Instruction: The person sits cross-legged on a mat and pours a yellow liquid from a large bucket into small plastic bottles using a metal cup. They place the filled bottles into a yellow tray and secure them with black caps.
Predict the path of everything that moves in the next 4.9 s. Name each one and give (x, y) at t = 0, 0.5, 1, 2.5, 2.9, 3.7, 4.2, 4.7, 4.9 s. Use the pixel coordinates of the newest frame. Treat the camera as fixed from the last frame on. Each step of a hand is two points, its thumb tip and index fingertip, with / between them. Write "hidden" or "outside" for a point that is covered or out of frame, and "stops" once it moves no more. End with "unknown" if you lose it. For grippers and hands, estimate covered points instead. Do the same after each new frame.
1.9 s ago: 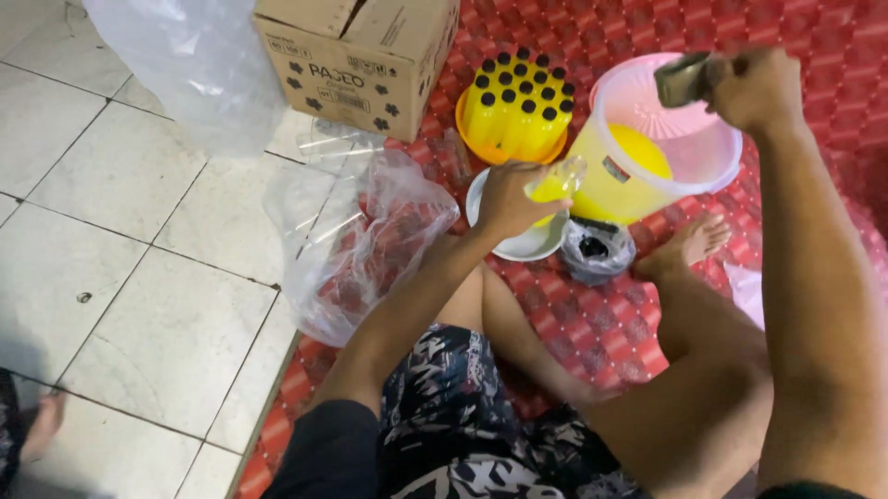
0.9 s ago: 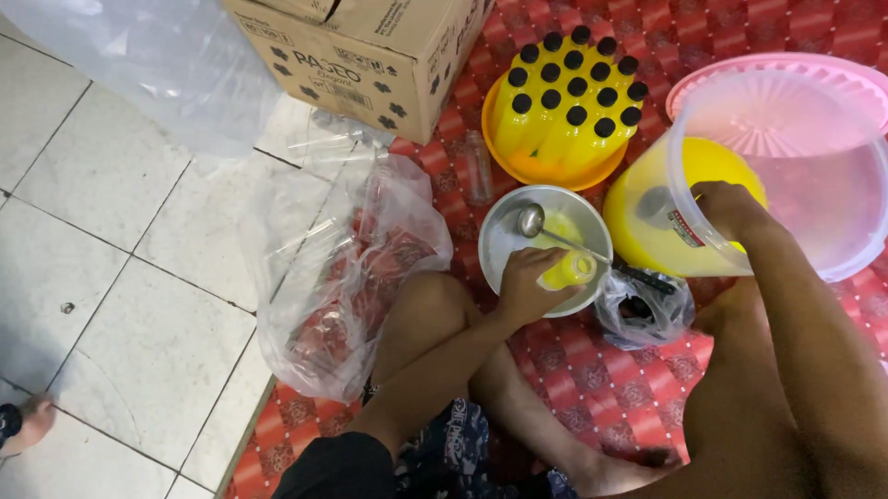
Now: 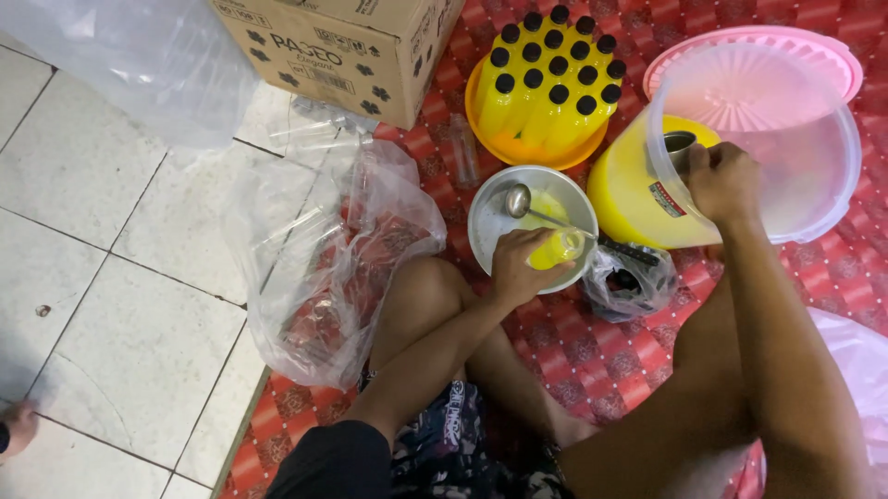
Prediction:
small metal cup with handle: (674, 152) (682, 148) (686, 145) (743, 87) (732, 90) (600, 194) (593, 191) stops
small clear plastic bottle: (556, 249) (550, 251) (550, 249) (538, 231) (536, 213) (542, 217) stops
left hand: (573, 260)/(557, 233) (565, 265)/(549, 235) (565, 264)/(548, 235) (552, 239)/(533, 214) (551, 227)/(534, 198) (558, 233)/(545, 201) stops
right hand: (696, 143)/(701, 164) (706, 136)/(706, 163) (713, 132)/(711, 156) (798, 99)/(766, 104) (771, 105)/(757, 141) (613, 218)/(597, 228) (601, 217)/(593, 224) stops

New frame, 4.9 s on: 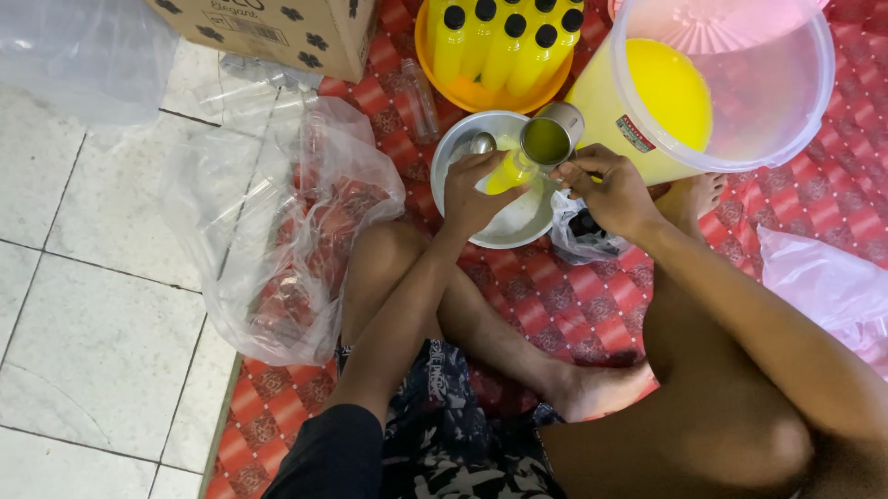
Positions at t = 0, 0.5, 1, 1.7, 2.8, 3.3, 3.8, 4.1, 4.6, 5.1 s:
small metal cup with handle: (552, 136) (552, 131) (550, 130) (543, 132) (677, 116) (610, 135) (675, 71) (672, 46) (569, 120) (557, 130)
right hand: (561, 164)/(558, 176) (562, 161)/(561, 172) (562, 161)/(563, 169) (558, 164)/(558, 167) (701, 108)/(704, 135) (639, 138)/(636, 141) (722, 58)/(701, 96) (722, 48)/(702, 91) (598, 137)/(581, 160) (563, 169)/(558, 174)

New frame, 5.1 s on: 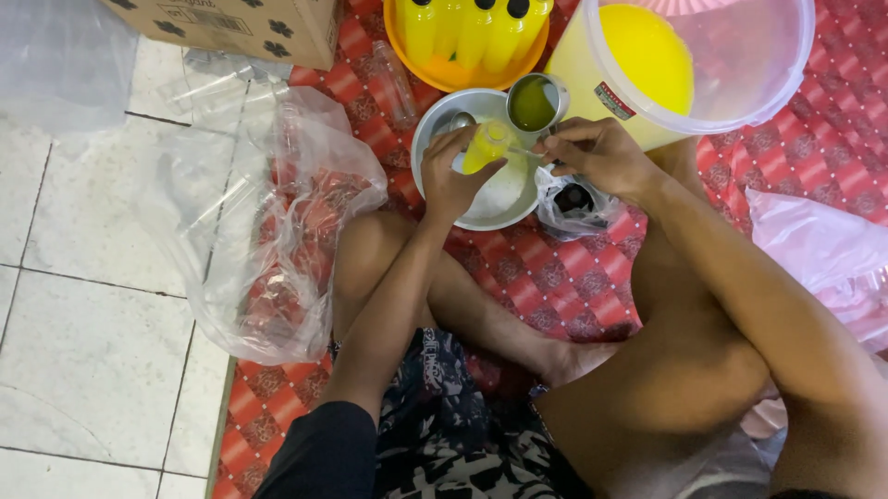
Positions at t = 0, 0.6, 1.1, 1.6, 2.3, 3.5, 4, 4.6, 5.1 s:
small metal cup with handle: (537, 103) (525, 109) (524, 107) (518, 105) outside (606, 91) (584, 81) (625, 27) outside
right hand: (546, 143)/(540, 149) (533, 150)/(534, 148) (532, 152)/(535, 143) (525, 147)/(529, 139) outside (618, 85)/(627, 86) (604, 62)/(612, 89) (658, 20)/(648, 53) outside/(679, 13)

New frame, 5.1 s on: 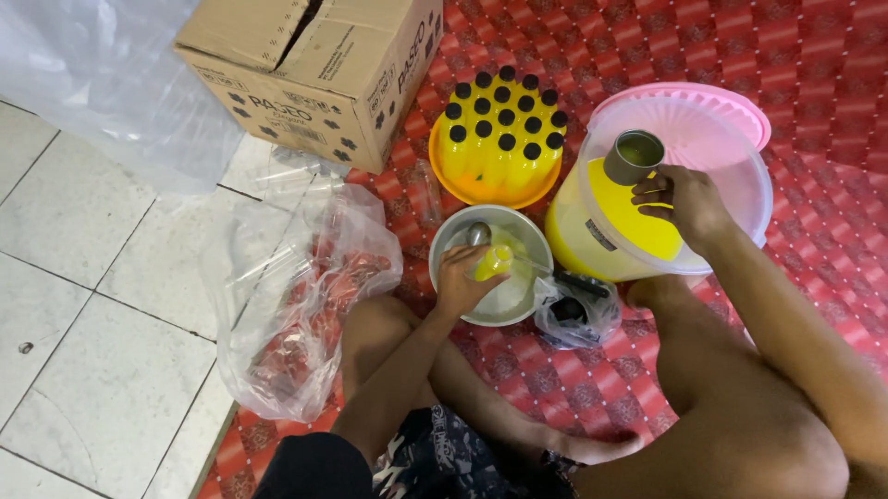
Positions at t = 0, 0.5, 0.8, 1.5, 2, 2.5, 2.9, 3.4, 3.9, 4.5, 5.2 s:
small metal cup with handle: (633, 158) (622, 151) (590, 160) (567, 176) (534, 184) (527, 154) (525, 148) (551, 176) (544, 173) (530, 198) (530, 198)
small clear plastic bottle: (493, 262) (501, 269) (509, 255) (515, 233) (506, 230) (502, 227) (502, 230) (500, 228) (498, 232) (492, 239) (489, 234)
left hand: (508, 275)/(494, 247) (518, 280)/(505, 254) (524, 271)/(510, 242) (524, 250)/(516, 214) (520, 248)/(511, 215) (515, 245)/(506, 212) (514, 244)/(504, 208) (512, 243)/(504, 212) (510, 246)/(501, 217) (504, 256)/(493, 226) (505, 251)/(494, 222)
right hand: (662, 166)/(650, 182) (656, 162)/(643, 181) (632, 162)/(623, 200) (583, 197)/(571, 218) (563, 196)/(556, 223) (559, 159)/(548, 181) (560, 150)/(548, 173) (580, 180)/(576, 204) (575, 174)/(570, 200) (546, 214)/(532, 228) (532, 225)/(524, 235)

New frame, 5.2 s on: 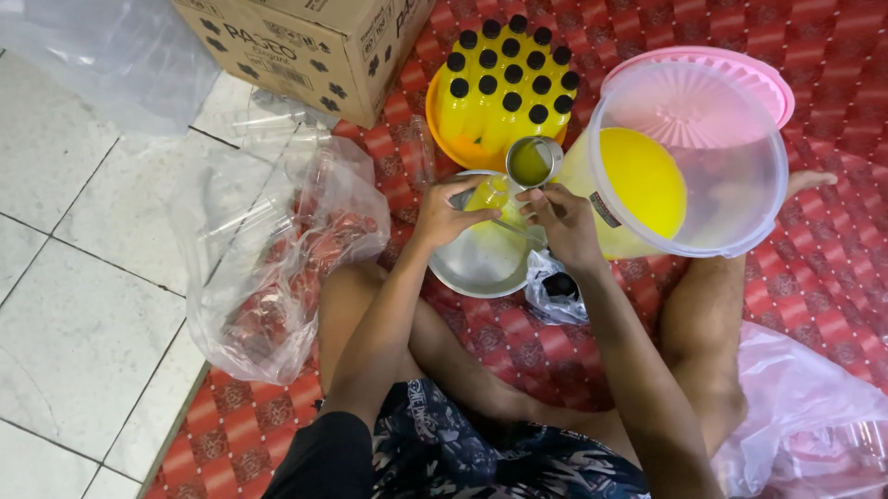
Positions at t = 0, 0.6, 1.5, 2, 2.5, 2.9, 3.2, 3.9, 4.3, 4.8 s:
small metal cup with handle: (534, 161) (525, 166) (519, 162) (536, 154) (637, 182) (621, 196) (617, 203) (609, 190) (596, 208) (598, 202)
small clear plastic bottle: (487, 197) (485, 199) (484, 198) (484, 197) (483, 209) (463, 234) stops
left hand: (503, 216)/(493, 184) (502, 217)/(491, 184) (500, 216)/(490, 181) (498, 213)/(487, 178) (497, 222)/(485, 187) (480, 242)/(466, 211) stops
right hand: (533, 189)/(524, 200) (525, 196)/(518, 199) (518, 194)/(521, 199) (568, 172)/(548, 191) (647, 175)/(644, 200) (633, 198)/(650, 199) (632, 199)/(644, 194) (622, 193)/(617, 190) (619, 201)/(608, 200) (613, 201)/(608, 196)

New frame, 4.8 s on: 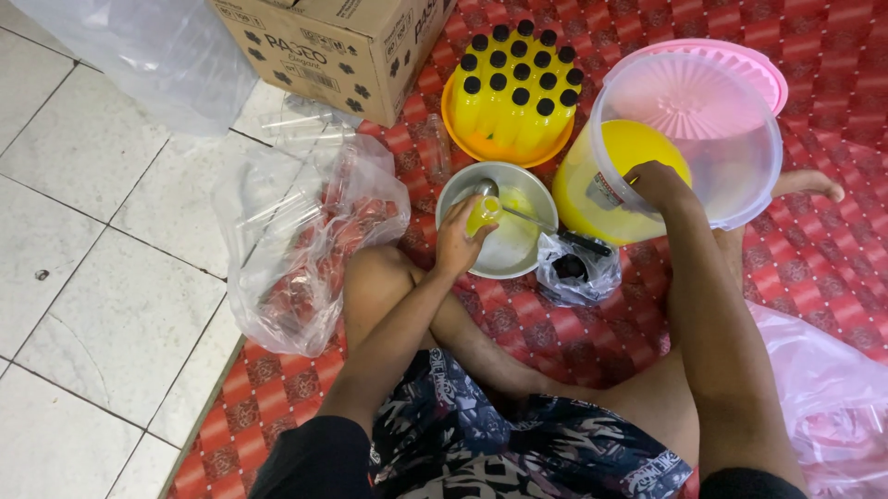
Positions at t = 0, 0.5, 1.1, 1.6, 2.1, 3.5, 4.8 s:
small metal cup with handle: (608, 190) (611, 152) (615, 124) (547, 182) (530, 195) (512, 197) (511, 243)
right hand: (622, 188)/(617, 185) (629, 159)/(632, 162) (634, 149)/(626, 166) (546, 208)/(537, 216) (528, 221)/(526, 224) (523, 223)/(526, 221) (534, 251)/(540, 243)

